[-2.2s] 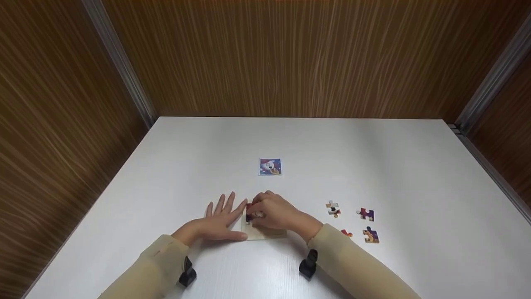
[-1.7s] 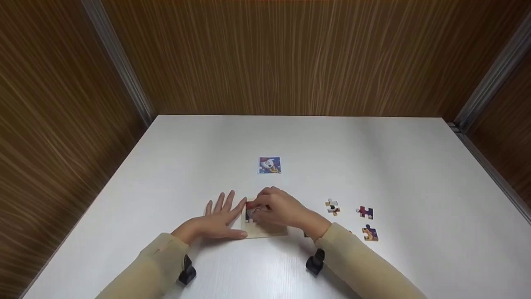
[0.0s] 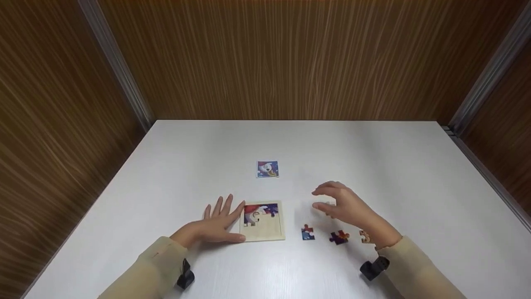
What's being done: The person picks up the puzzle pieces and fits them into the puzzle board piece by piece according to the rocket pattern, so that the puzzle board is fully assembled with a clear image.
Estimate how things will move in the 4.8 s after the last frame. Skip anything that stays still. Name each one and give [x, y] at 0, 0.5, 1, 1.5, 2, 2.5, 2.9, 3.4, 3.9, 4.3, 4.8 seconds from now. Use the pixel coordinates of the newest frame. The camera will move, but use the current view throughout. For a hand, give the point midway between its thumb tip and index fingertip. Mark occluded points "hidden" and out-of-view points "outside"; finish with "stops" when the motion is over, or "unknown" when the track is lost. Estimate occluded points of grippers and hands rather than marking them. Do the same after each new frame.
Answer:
white dog-face center puzzle piece: hidden [331, 210] [331, 210] [331, 209] [330, 211] [331, 210] [329, 210] [324, 208] [317, 207] [310, 207] [299, 208]
right hand: [316, 199] [333, 201] [338, 206] [336, 209] [337, 212] [339, 213] [338, 211] [332, 208] [325, 206] [317, 208] [305, 207]

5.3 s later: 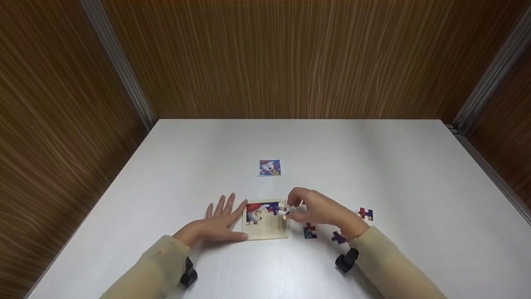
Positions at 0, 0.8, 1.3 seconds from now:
white dog-face center puzzle piece: [284, 208] [268, 216] hidden
right hand: [293, 209] [277, 214] unknown

